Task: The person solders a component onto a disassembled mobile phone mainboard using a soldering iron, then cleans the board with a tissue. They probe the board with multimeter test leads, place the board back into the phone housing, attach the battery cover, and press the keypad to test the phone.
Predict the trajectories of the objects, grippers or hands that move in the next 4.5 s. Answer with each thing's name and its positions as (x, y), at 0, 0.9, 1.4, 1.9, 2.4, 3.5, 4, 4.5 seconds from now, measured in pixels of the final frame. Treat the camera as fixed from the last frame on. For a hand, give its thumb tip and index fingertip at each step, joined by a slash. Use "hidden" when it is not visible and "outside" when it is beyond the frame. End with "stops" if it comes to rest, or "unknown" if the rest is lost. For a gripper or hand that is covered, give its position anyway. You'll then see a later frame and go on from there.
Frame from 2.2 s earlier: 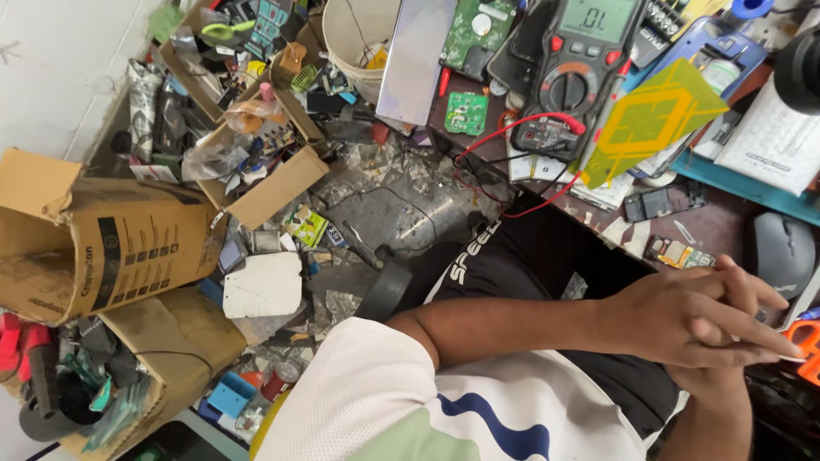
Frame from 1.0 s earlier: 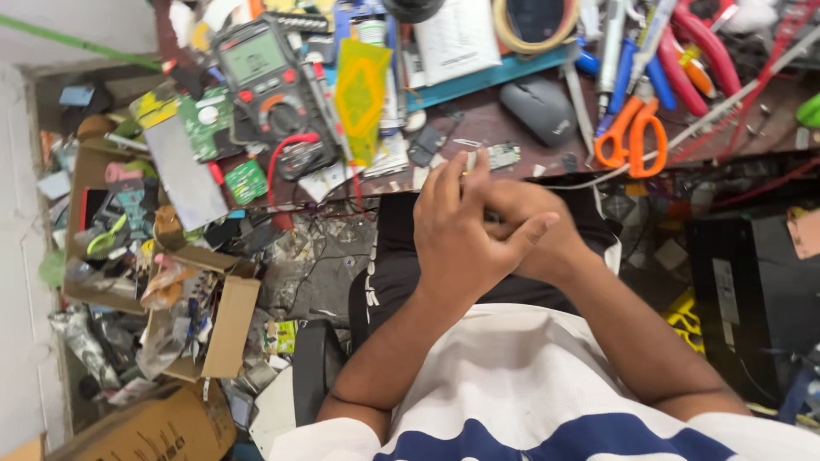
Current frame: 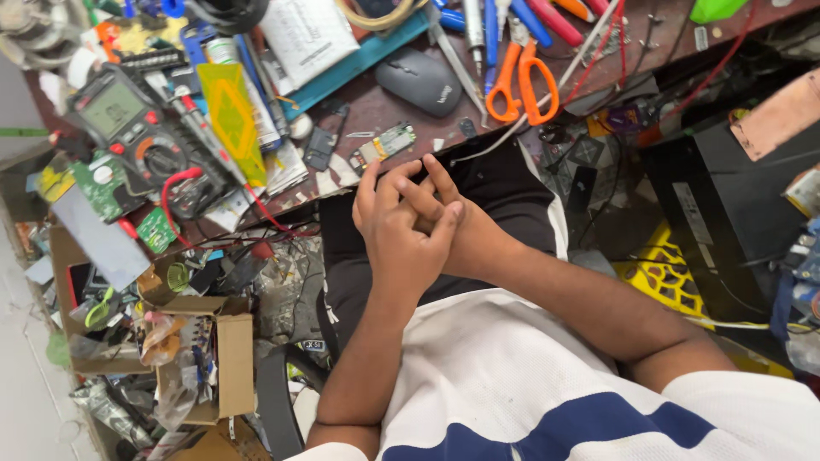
black and red digital multimeter: (145, 138) (145, 138) (145, 138) (145, 138) (145, 138) (210, 164) hidden hidden
left hand: (457, 207)/(434, 194) (441, 285)/(431, 269) (444, 283)/(443, 281) (444, 284)/(444, 282) (461, 233)/(444, 237) (243, 152)/(174, 152) unknown
right hand: (404, 236)/(390, 206) (426, 167)/(420, 139) (421, 174)/(415, 147) (422, 171)/(417, 146) (431, 162)/(437, 128) (420, 188)/(415, 164) (417, 196)/(411, 179) (417, 198)/(411, 180)

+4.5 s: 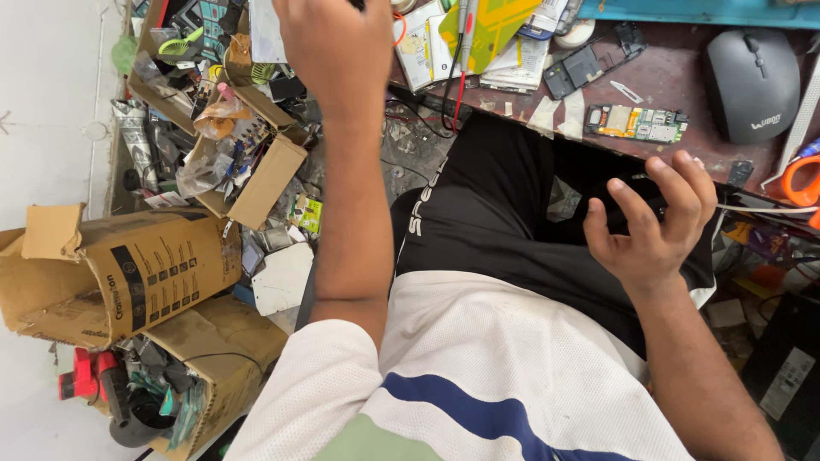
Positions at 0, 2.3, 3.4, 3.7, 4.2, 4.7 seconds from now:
white cleaning tissue: hidden hidden (664, 208) (667, 255) (636, 256) (609, 258)
right hand: (598, 201)/(616, 184) (491, 17)/(494, 11) (723, 195)/(697, 192) (718, 251)/(695, 257) (646, 257)/(664, 271) (611, 260)/(607, 240)

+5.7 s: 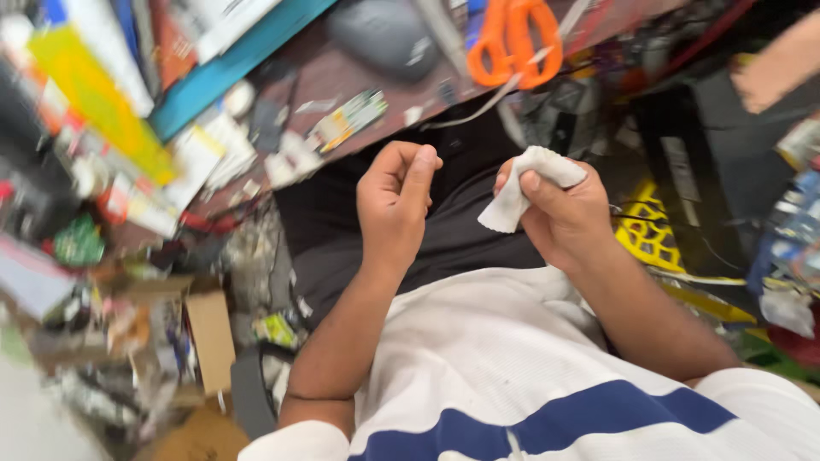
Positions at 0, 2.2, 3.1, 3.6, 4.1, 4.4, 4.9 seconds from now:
white cleaning tissue: (525, 183) outside outside outside (571, 85) (439, 146) (376, 136)
right hand: (535, 174)/(525, 165) outside outside outside unknown

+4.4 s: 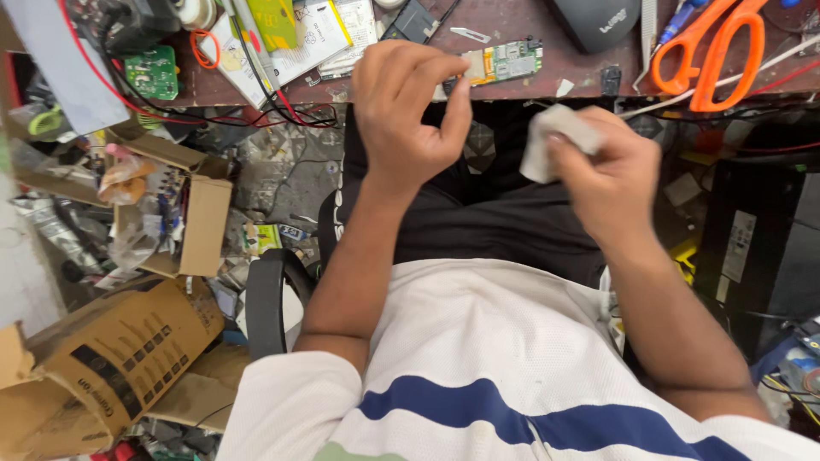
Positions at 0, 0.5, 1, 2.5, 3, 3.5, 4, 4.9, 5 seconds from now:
white cleaning tissue: (553, 138) (492, 98) (480, 97) (484, 94) (488, 101) (482, 94) (482, 85) (536, 173) (543, 176)
right hand: (563, 142)/(562, 131) (512, 115)/(498, 87) (504, 122)/(490, 90) (499, 113)/(492, 82) (511, 132)/(497, 92) (501, 131)/(489, 87) (494, 123)/(487, 77) (554, 171)/(539, 169) (569, 169)/(548, 167)

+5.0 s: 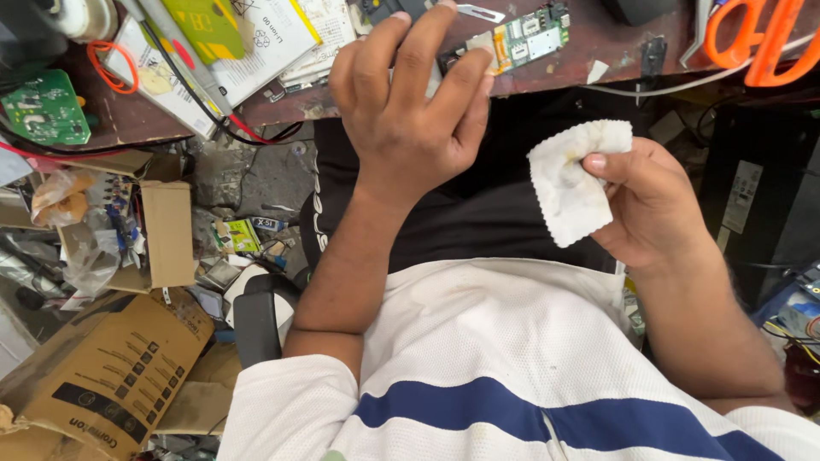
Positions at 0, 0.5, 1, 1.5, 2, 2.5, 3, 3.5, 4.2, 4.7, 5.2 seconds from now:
white cleaning tissue: (574, 177) (572, 173) (579, 131) (484, 66) (503, 95) (532, 14) outside outside stops
red-lead multimeter probe: (182, 55) (182, 55) (182, 55) (182, 55) (182, 55) (182, 55) (182, 55) (182, 55) (182, 55) outside (627, 457)
black-lead multimeter probe: (132, 10) (132, 10) (132, 10) (132, 10) (132, 10) (132, 10) (132, 10) (132, 10) (132, 10) outside (444, 360)
left hand: (479, 70)/(478, 50) (480, 71)/(478, 40) (477, 69)/(476, 39) (481, 60)/(477, 41) (475, 69)/(475, 42) (478, 68)/(469, 45) (487, 70)/(479, 50) (491, 64)/(482, 72) outside (197, 13)/(177, 23) (551, 391)/(526, 411)
right hand: (597, 160)/(572, 159) (575, 176)/(580, 166) (574, 174)/(586, 172) (508, 103)/(502, 61) (522, 116)/(512, 86) (511, 94)/(490, 57) outside (753, 40)/outside (494, 174)/(497, 147) (458, 204)/(454, 178) (488, 226)/(530, 165)

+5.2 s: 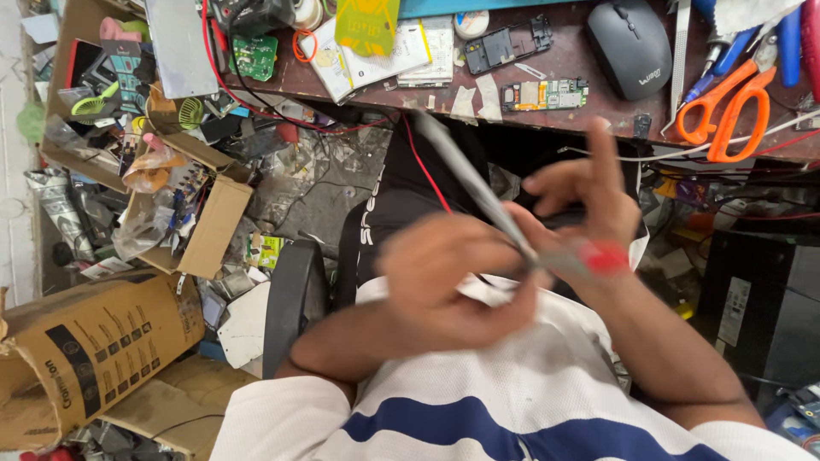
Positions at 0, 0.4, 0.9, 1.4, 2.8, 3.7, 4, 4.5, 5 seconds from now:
red-lead multimeter probe: (577, 259) (653, 320) (306, 138) (326, 121) (477, 77) (478, 78) (478, 87) (489, 87) (497, 89)
black-lead multimeter probe: (471, 182) (728, 239) (715, 213) (702, 187) (616, 162) (619, 162) (619, 162) (624, 161) (639, 157)
left hand: (533, 257)/(514, 255) (615, 317)/(610, 310) (307, 187)/(325, 165) (304, 141)/(290, 70) (504, 106)/(498, 94) (504, 107)/(500, 96) (511, 111)/(503, 94) (525, 103)/(512, 91) (531, 103)/(515, 88)
right hand: (506, 201)/(544, 148) (707, 197)/(731, 201) (815, 274)/(803, 268) (670, 165)/(669, 147) (569, 125)/(585, 130) (566, 126)/(587, 132) (568, 126)/(587, 130) (576, 124)/(591, 125) (592, 122)/(602, 128)

